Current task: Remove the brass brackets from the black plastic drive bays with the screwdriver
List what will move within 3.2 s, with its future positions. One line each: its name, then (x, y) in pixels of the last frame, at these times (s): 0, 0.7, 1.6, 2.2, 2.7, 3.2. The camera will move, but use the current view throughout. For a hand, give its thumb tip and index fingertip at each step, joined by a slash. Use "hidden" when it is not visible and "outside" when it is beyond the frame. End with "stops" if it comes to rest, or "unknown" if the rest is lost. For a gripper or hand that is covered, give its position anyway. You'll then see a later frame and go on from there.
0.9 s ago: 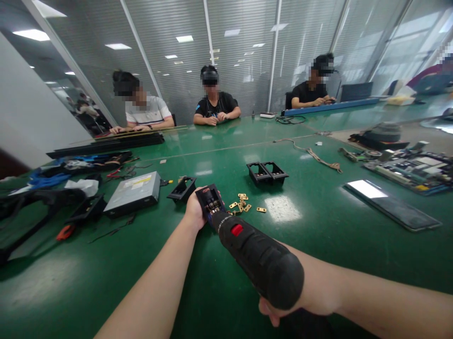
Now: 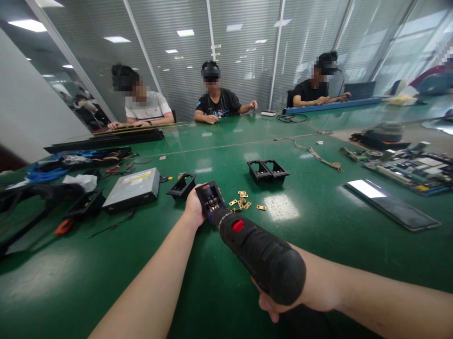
right hand: outside/(262, 300) outside/(262, 300) outside/(257, 296) outside/(245, 294) outside/(238, 289) (264, 337)/(245, 290)

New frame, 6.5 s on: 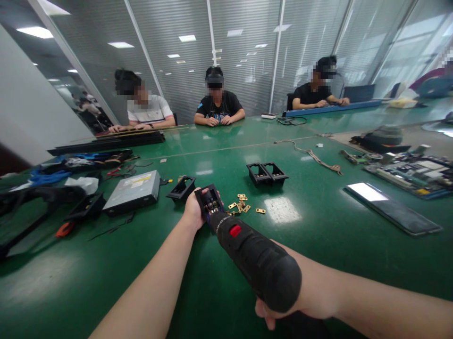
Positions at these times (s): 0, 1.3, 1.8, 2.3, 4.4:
right hand: outside/(234, 296) outside/(243, 301) outside/(243, 300) outside/(258, 306) outside/(240, 296)

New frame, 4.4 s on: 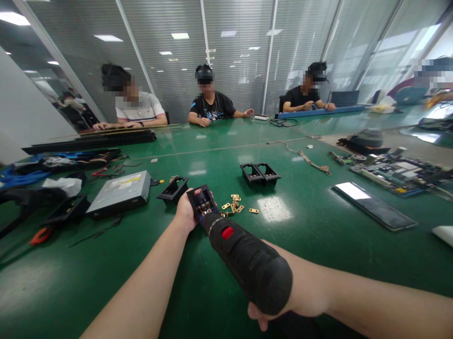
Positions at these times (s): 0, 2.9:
black cordless screwdriver: (248, 264) (239, 276)
right hand: outside/(233, 298) outside/(231, 321)

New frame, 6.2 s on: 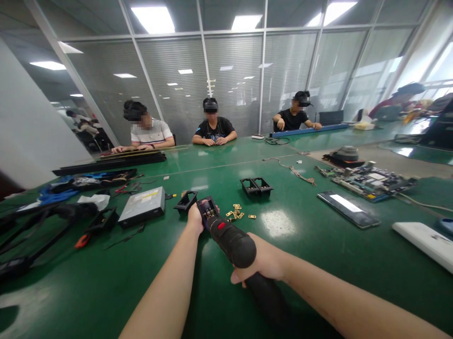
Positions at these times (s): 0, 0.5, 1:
right hand: (232, 289)/(239, 269) (229, 285)/(231, 256) (231, 281)/(225, 243)

